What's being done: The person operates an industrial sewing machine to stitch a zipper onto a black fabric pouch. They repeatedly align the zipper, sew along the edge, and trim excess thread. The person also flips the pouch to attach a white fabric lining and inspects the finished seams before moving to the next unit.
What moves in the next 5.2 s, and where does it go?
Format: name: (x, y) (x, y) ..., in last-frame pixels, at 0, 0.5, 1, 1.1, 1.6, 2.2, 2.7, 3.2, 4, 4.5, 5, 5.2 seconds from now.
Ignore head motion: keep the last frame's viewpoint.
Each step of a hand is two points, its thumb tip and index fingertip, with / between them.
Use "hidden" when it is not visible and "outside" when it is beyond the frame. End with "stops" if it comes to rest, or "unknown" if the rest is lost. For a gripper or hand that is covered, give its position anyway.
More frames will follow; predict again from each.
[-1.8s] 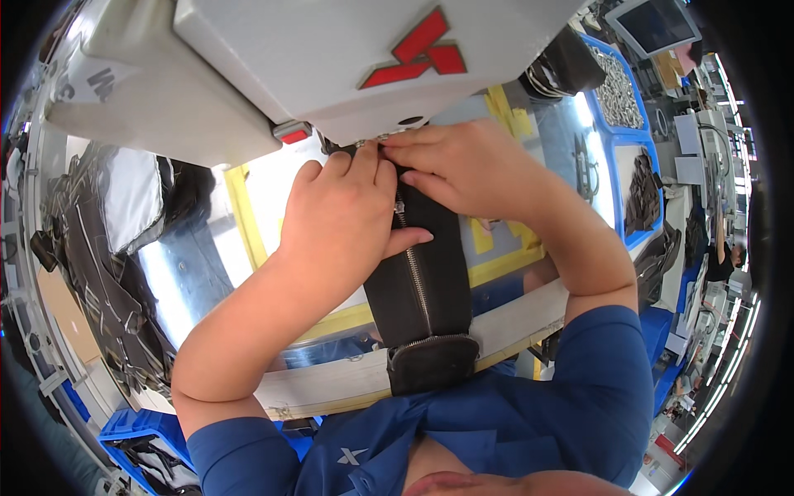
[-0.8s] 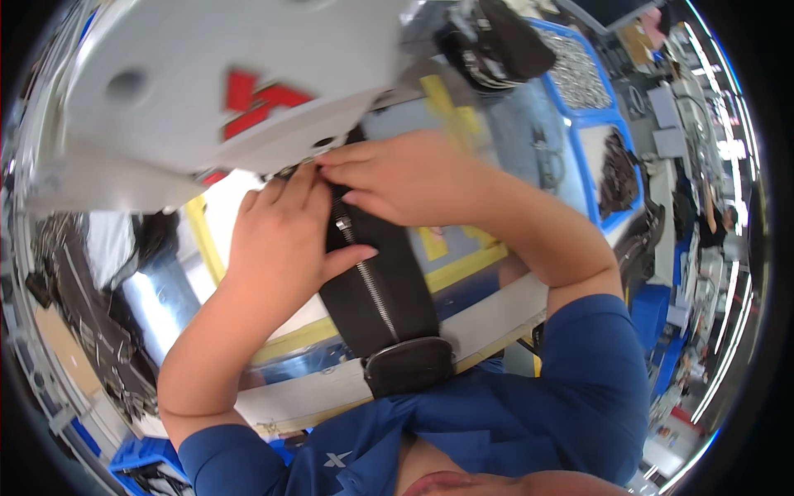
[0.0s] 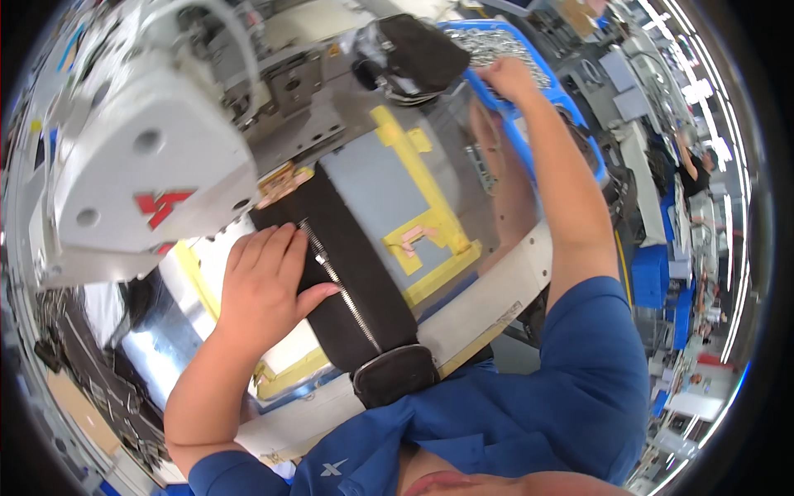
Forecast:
black zippered fabric panel with end pouch: (344, 288) (354, 296) (346, 293) (347, 293) (351, 294) (348, 288) (345, 288) (321, 297) (320, 298) (327, 306) (336, 320) (337, 321)
metal D-ring: hidden (394, 113) (294, 214) (296, 214) hidden hidden hidden hidden hidden hidden (262, 215) (262, 213)
left hand: (330, 288)/(300, 234) (335, 289)/(312, 228) (337, 287)/(303, 219) (335, 289)/(303, 223) (337, 289)/(303, 219) (328, 285)/(300, 216) (320, 278)/(297, 218) (292, 262)/(269, 219) (301, 266)/(270, 219) (324, 282)/(268, 218) (340, 302)/(264, 224) (333, 295)/(264, 219)
right hand: (477, 74)/(490, 83) (409, 113)/(410, 109) (316, 207)/(307, 202) (319, 212)/(308, 204) (305, 195)/(310, 187) (328, 215)/(307, 198) (322, 215)/(311, 199) (298, 217)/(295, 210) (301, 223)/(288, 206) (305, 270)/(286, 207) stops

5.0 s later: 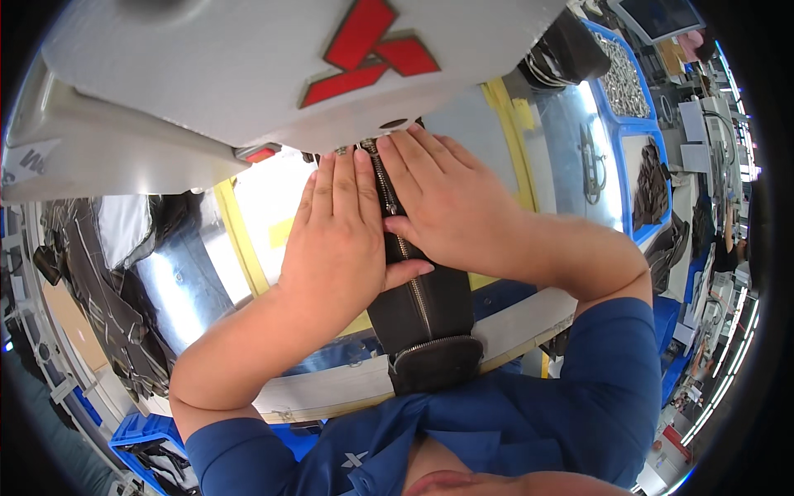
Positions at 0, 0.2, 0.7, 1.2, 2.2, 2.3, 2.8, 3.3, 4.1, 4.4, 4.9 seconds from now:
black zippered fabric panel with end pouch: (417, 288) (418, 289) (418, 289) (416, 285) (415, 277) (416, 274) (414, 273) (432, 329) stops
small black zip pouch with white lining: (571, 48) (571, 48) (571, 48) (571, 48) (571, 48) (571, 48) (572, 29) (480, 330) (419, 256) (414, 259) (413, 268)
left hand: (417, 266)/(358, 158) (412, 256)/(361, 152) (415, 265)/(356, 149) (412, 257)/(360, 145) (406, 248)/(355, 138) (404, 247)/(352, 138) (391, 247)/(347, 147) (402, 270)/(379, 163) (352, 212)/(343, 186) (345, 219)/(341, 203) (366, 222)/(360, 210)
right hand: (392, 224)/(390, 146) (391, 218)/(391, 142) (391, 219)/(388, 143) (390, 216)/(387, 140) (387, 215)/(385, 134) (397, 198)/(405, 130) (539, 31)/(553, 15) (503, 283)/(441, 208) (409, 199)/(404, 183) (408, 207)/(407, 195) (403, 221)/(403, 212)

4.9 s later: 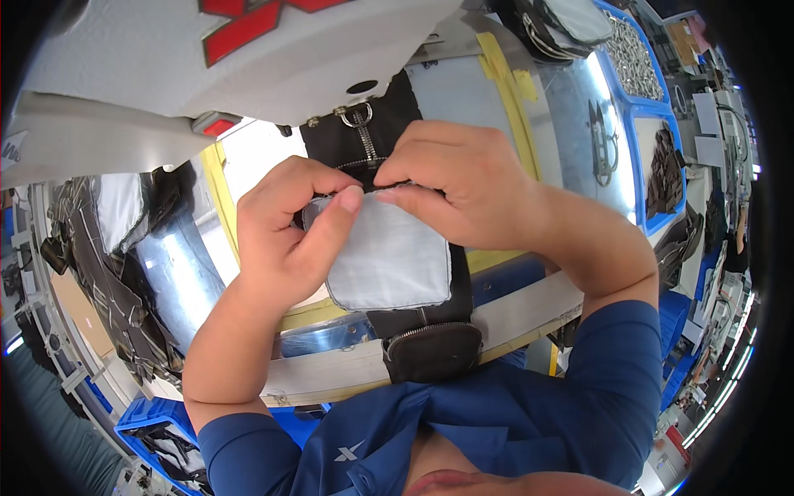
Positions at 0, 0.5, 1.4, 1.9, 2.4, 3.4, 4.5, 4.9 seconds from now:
small black zip pouch with white lining: (387, 246) (388, 247) (386, 248) (389, 233) (377, 180) (366, 177) (382, 161) (384, 160)
left hand: (353, 199)/(347, 186) (352, 200)/(349, 190) (350, 192)/(346, 188) (345, 171)/(335, 175) (319, 115)/(303, 107) (311, 114)/(297, 97) (322, 119)/(310, 92) (324, 120)/(312, 99)
right hand: (391, 198)/(391, 187) (391, 197)/(386, 187) (384, 183)/(388, 178) (384, 165)/(387, 158) (367, 99)/(390, 96) (365, 94)/(379, 91) (381, 92)/(399, 85) (384, 91)/(401, 85)

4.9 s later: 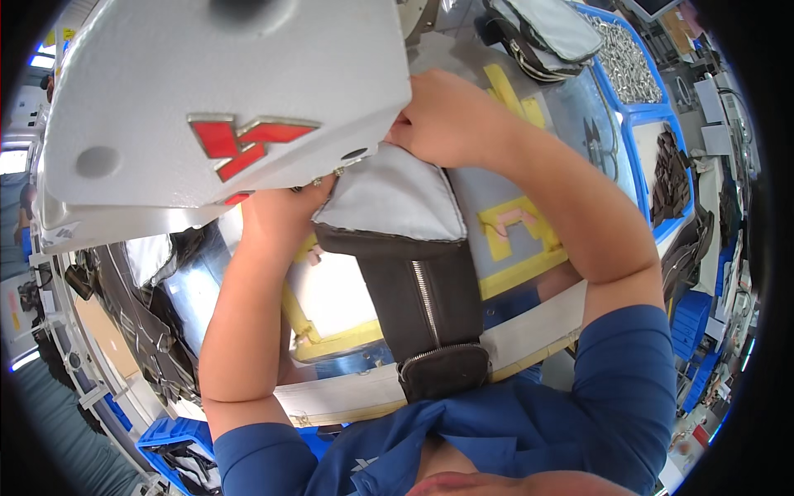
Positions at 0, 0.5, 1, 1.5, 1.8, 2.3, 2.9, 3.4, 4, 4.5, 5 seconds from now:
black zippered fabric panel with end pouch: (422, 283) (422, 283) (422, 283) (413, 306) (404, 305) (399, 302) (396, 301) (417, 301) (411, 304) (448, 347) (685, 443)
small black zip pouch with white lining: (390, 201) (392, 208) (404, 209) (392, 204) (383, 204) (379, 204) (377, 205) (395, 196) (398, 195) (458, 184) hidden
left hand: (333, 163)/(321, 142) (314, 200)/(297, 174) (407, 281)/(382, 225) (391, 289)/(378, 220) (378, 292)/(363, 235) (379, 289)/(359, 244) (379, 296)/(356, 248) (402, 284)/(393, 216) (365, 262)/(373, 242) (348, 212)/(360, 189) (362, 193)/(357, 170)
right hand: (387, 132)/(404, 124) (381, 130)/(397, 122) (390, 130)/(406, 123) (382, 132)/(399, 128) (381, 133)/(391, 132) (390, 134)/(392, 127) (381, 134)/(370, 122) (407, 120)/(411, 116) (410, 129)/(417, 125) (465, 189)/(450, 144) unknown

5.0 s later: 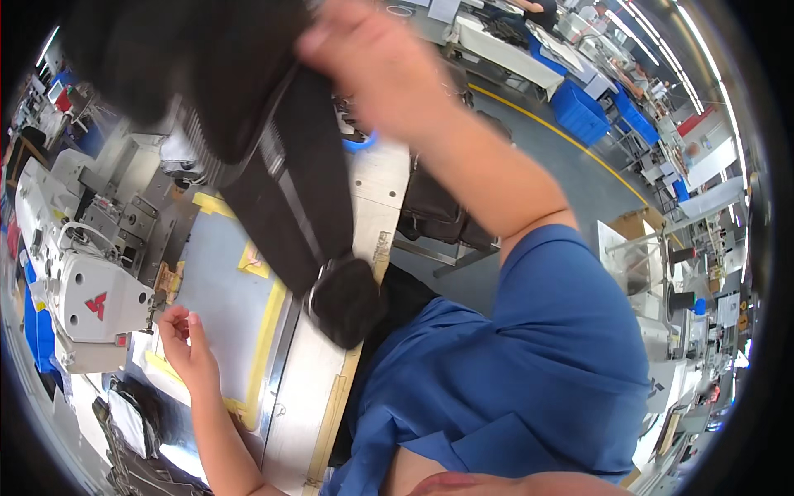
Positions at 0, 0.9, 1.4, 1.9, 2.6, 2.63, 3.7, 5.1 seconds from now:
black zippered fabric panel with end pouch: (288, 198) (537, 137) hidden hidden hidden hidden hidden hidden
small black zip pouch with white lining: (211, 68) (558, 47) hidden hidden hidden hidden hidden hidden
black zippered panel with plaid lining: hidden hidden hidden (156, 482) (146, 476) (148, 479) (234, 342) (214, 329)
left hand: (190, 316)/(182, 308) (211, 317)/(201, 307) (214, 377)/(191, 365) (188, 477)/(181, 494) (174, 482)/(173, 487) (174, 486)/(174, 490) (223, 350)/(201, 328) (243, 352)/(225, 346)
right hand: (297, 46)/(289, 49) (568, 71)/(565, 81) (445, 87)/(450, 75) (355, 157)/(350, 150) (319, 210)/(316, 208) (319, 213)/(316, 210) (265, 340)/(233, 333) (202, 336)/(178, 313)

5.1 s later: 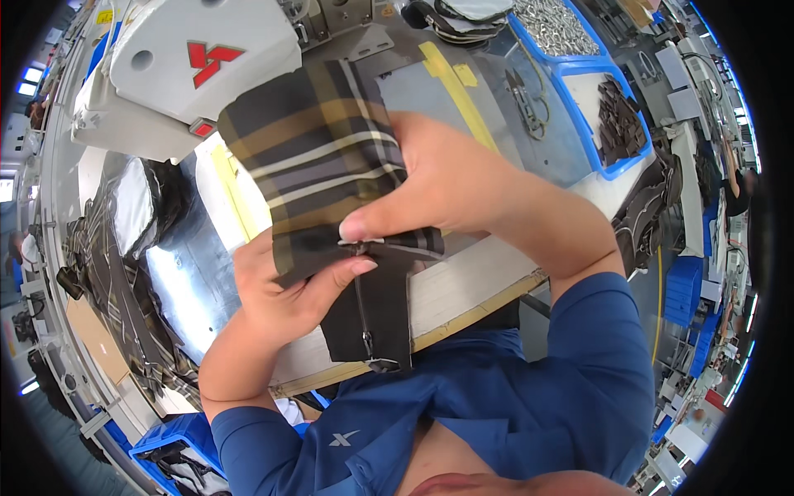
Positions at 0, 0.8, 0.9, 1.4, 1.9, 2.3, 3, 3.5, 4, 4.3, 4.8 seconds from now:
black zippered panel with plaid lining: (354, 217) (326, 228) (321, 231) (318, 228) (333, 251) (319, 270) (333, 268) (316, 275) (329, 277) (331, 275) (346, 288)
left hand: (358, 262)/(344, 241) (335, 288)/(362, 279) (333, 295)/(359, 279) (321, 277)/(343, 283) (320, 295)/(329, 301) (343, 310)/(347, 328) (336, 303)/(311, 296) (306, 330)/(280, 311) (306, 310)/(301, 301) (315, 311)/(315, 298) (320, 306)/(322, 302)
right hand: (349, 230)/(317, 155) (346, 247)/(327, 176) (342, 248)/(324, 179) (347, 234)/(328, 125) (388, 237)/(354, 223) (374, 274)/(354, 262) (376, 280)/(355, 264) (379, 299)/(364, 289) (376, 302)/(363, 297) stops

